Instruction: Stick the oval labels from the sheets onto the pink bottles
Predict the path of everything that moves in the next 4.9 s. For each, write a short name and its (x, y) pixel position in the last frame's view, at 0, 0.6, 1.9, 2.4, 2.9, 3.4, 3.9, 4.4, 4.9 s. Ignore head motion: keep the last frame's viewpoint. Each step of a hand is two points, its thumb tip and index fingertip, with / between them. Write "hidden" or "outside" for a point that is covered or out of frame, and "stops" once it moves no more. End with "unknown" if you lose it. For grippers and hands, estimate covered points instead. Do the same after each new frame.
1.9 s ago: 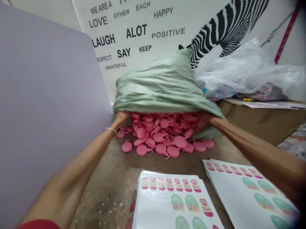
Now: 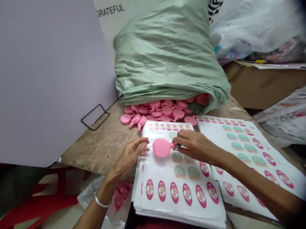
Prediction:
white sticker sheet: (178, 167) (173, 162) hidden (241, 153) stops
pink pump bottle: (162, 148) (141, 171) (144, 166) (145, 159) (160, 160) (149, 163) (150, 163) (150, 163) (157, 167)
pink oval label: hidden hidden (164, 170) (164, 170) (164, 170) (164, 170) (164, 170) (170, 165) (157, 168)
small black blade tool: (177, 146) (205, 166) hidden (174, 145) (167, 148) (178, 166) (177, 172) (189, 166) (174, 166)
left hand: (147, 146)/(150, 142) (145, 167)/(147, 163) (157, 162)/(155, 158) (149, 153)/(149, 150) (159, 156)/(157, 144) (155, 156)/(155, 153) (153, 156)/(154, 152) (149, 154)/(152, 150) (145, 153)/(157, 150)
right hand: (175, 145)/(175, 145) (194, 173)/(203, 163) unknown

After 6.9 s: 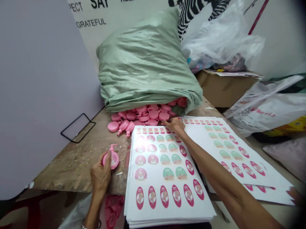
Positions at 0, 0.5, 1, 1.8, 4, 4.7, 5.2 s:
pink pump bottle: (164, 117) (152, 160) (127, 179) (130, 183) hidden hidden (128, 189)
pink oval label: (141, 174) (141, 174) (141, 174) (141, 176) (126, 189) (128, 188) (128, 188)
small black blade tool: (165, 146) (163, 147) (154, 167) (152, 172) (145, 178) stops
left hand: (109, 154)/(108, 154) (143, 163)/(141, 152) (129, 169)/(132, 167) (132, 172)/(134, 166) unknown
right hand: (164, 120)/(168, 123) (165, 150)/(162, 148) (153, 166)/(154, 168) (147, 172)/(150, 174) (133, 183)/(133, 175) (133, 181)/(133, 174) (134, 179)/(135, 174)

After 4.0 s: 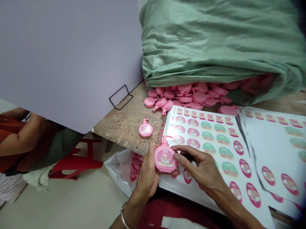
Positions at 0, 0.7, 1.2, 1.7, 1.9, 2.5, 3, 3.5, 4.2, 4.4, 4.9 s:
pink pump bottle: hidden hidden (167, 158) (160, 157) (148, 146) (150, 135) stops
pink pump bottle: (168, 106) (168, 106) (168, 106) (168, 106) (168, 106) (168, 106) (166, 106) (158, 109) (166, 146) (174, 146) (176, 146)
pink oval label: (165, 158) (166, 157) (167, 157) (161, 156) (149, 146) (150, 135) stops
small black blade tool: (186, 155) (187, 155) (188, 154) (182, 141) (213, 138) (165, 116) (160, 115) (162, 105) (206, 135) (205, 140) (207, 143)
right hand: (174, 155)/(171, 149) (174, 154)/(171, 148) (175, 152)/(174, 148) (173, 145)/(180, 130) (201, 144)/(207, 134) (167, 116)/(167, 116) (163, 113)/(163, 113) (158, 105)/(160, 110) (202, 135)/(203, 137) (201, 138)/(202, 140) (201, 140)/(202, 143)

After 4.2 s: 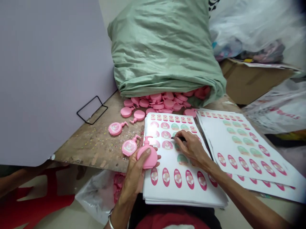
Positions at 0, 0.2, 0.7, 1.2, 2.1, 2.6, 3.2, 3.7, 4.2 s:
pink pump bottle: (147, 157) (155, 155) (157, 154) (157, 154) (144, 153) (137, 153) (134, 155) stops
pink oval label: (167, 145) (167, 145) (167, 145) (168, 145) (174, 138) (138, 151) (132, 157) stops
small black blade tool: (179, 138) (179, 142) (181, 144) (180, 143) (185, 136) (150, 142) (149, 146) stops
left hand: (151, 148)/(152, 147) (160, 145)/(160, 144) stops
right hand: (176, 138)/(177, 140) (175, 142)/(176, 142) (176, 143)/(177, 145) (176, 143)/(177, 144) (178, 136)/(178, 138) (144, 145)/(141, 142) (138, 149)/(137, 146) stops

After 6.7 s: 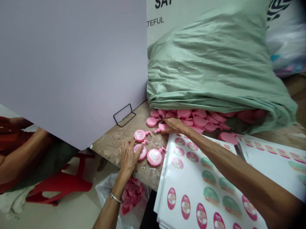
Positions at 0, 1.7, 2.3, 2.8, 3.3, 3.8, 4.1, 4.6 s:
pink pump bottle: hidden (172, 179) (173, 179) (166, 176) (163, 174) stops
pink oval label: (177, 163) (177, 163) (176, 162) (185, 152) (163, 174) stops
small black blade tool: hidden (192, 164) (190, 158) (203, 161) (182, 168) stops
left hand: (142, 144)/(139, 142) (174, 173)/(167, 162) (175, 172)/(170, 162) (168, 169)/(162, 158) (151, 157)/(163, 156) (149, 157)/(160, 155) stops

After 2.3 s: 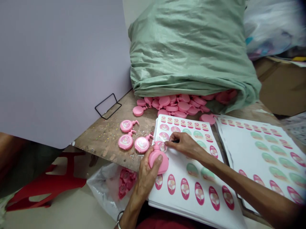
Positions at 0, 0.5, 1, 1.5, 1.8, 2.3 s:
pink pump bottle: (159, 162) (151, 160) (149, 159) stops
pink oval label: (162, 146) (169, 135) (147, 159) stops
small black blade tool: (174, 141) (185, 141) (165, 151) stops
left hand: (160, 155)/(156, 147) (153, 153)/(148, 144) (136, 145)/(148, 142) (133, 145)/(146, 141) stops
right hand: (166, 142)/(172, 144) (174, 133)/(174, 138) (153, 153)/(150, 148) stops

